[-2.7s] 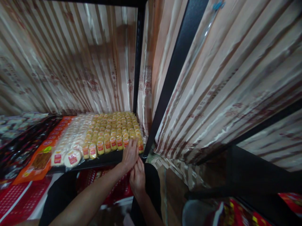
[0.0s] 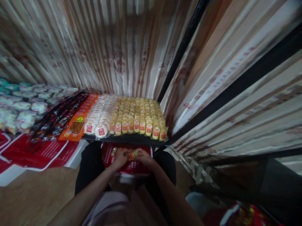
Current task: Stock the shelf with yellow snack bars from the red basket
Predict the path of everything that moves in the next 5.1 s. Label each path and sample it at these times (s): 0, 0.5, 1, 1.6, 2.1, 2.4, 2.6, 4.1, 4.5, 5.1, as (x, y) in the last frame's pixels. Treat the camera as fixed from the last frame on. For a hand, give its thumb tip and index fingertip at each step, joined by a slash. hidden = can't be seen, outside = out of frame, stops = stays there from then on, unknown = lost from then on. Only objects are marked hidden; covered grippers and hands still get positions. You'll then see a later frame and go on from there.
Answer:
yellow snack bar with red label: (134, 154) (137, 151) (140, 139) (142, 130) stops
left hand: (127, 155)/(130, 154) (133, 154)/(133, 151) (138, 141)/(137, 139) (141, 135)/(140, 133) (140, 137)/(140, 136) (139, 137)/(140, 137) (136, 145)/(139, 146) unknown
right hand: (133, 157)/(134, 153) (138, 152)/(139, 148) (143, 146)/(143, 138) (146, 143)/(143, 135) (145, 146)/(142, 136) (146, 146)/(143, 137) (142, 150)/(138, 148) unknown

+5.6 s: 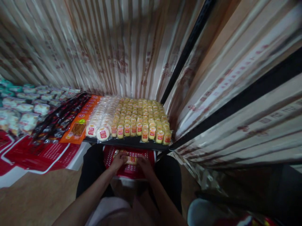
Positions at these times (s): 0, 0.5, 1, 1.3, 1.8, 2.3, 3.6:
yellow snack bar with red label: (132, 161) (133, 161) (136, 147) (138, 140) (139, 135) stops
left hand: (128, 158)/(127, 155) (132, 157)/(133, 150) (135, 146)/(134, 143) (135, 138)/(134, 135) (136, 134)/(135, 130) (137, 134)/(136, 128) (136, 139)/(137, 137)
right hand: (137, 158)/(137, 158) (132, 163)/(135, 159) (138, 149)/(138, 145) (144, 147)/(142, 141) (146, 145)/(142, 139) (146, 145)/(146, 136) (146, 148)/(144, 141)

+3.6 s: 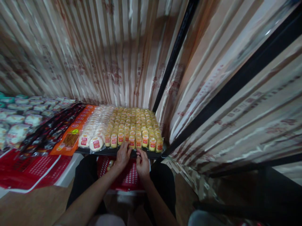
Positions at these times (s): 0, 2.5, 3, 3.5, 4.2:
yellow snack bar with red label: hidden hidden (123, 167) (121, 144) (125, 143)
left hand: (130, 148)/(130, 145) (121, 173)/(124, 168) (123, 169)/(125, 164) (122, 144)/(120, 142) (124, 144)/(121, 136)
right hand: (139, 157)/(136, 150) (127, 170)/(123, 171) (128, 167)/(121, 161) (132, 155)/(129, 146) (134, 154)/(130, 145)

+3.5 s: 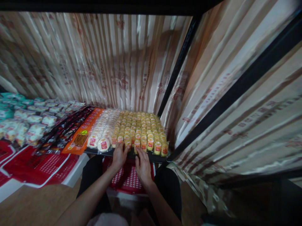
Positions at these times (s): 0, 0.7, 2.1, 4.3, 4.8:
right hand: (138, 157)/(136, 148) (140, 156)/(136, 148) (140, 150)/(142, 143) unknown

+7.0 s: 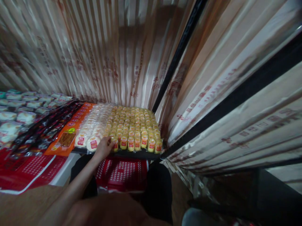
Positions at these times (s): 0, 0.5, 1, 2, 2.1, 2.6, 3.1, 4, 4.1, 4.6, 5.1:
yellow snack bar with red label: (115, 144) (116, 145) (117, 143) (112, 140) (113, 139) (118, 139) stops
left hand: (114, 142)/(113, 142) (115, 142)/(114, 140) (115, 143)/(115, 137) (116, 144)/(117, 142) (116, 144)/(117, 143) (111, 145)/(111, 138) (112, 144)/(111, 137) (118, 145)/(120, 141) (118, 146)/(120, 141) (118, 148)/(121, 144) (123, 150)/(125, 147)

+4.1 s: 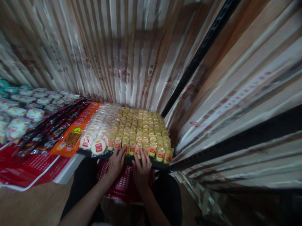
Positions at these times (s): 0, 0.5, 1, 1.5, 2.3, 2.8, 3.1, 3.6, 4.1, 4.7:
left hand: (124, 152)/(126, 147) (124, 155)/(127, 150) (129, 157)/(131, 154) (133, 153)/(136, 143) (135, 151)/(137, 141) (140, 155)/(141, 146) (140, 157)/(142, 147) (140, 155)/(142, 146) (137, 156)/(140, 147) (137, 156)/(140, 148)
right hand: (134, 161)/(134, 153) (139, 164)/(137, 152) (142, 166)/(141, 154) (154, 156)/(162, 149) (149, 154)/(159, 146) (129, 124)/(130, 118) (129, 126)/(129, 120) (126, 124)/(127, 119) (123, 123)/(124, 118) (125, 121)/(127, 115)

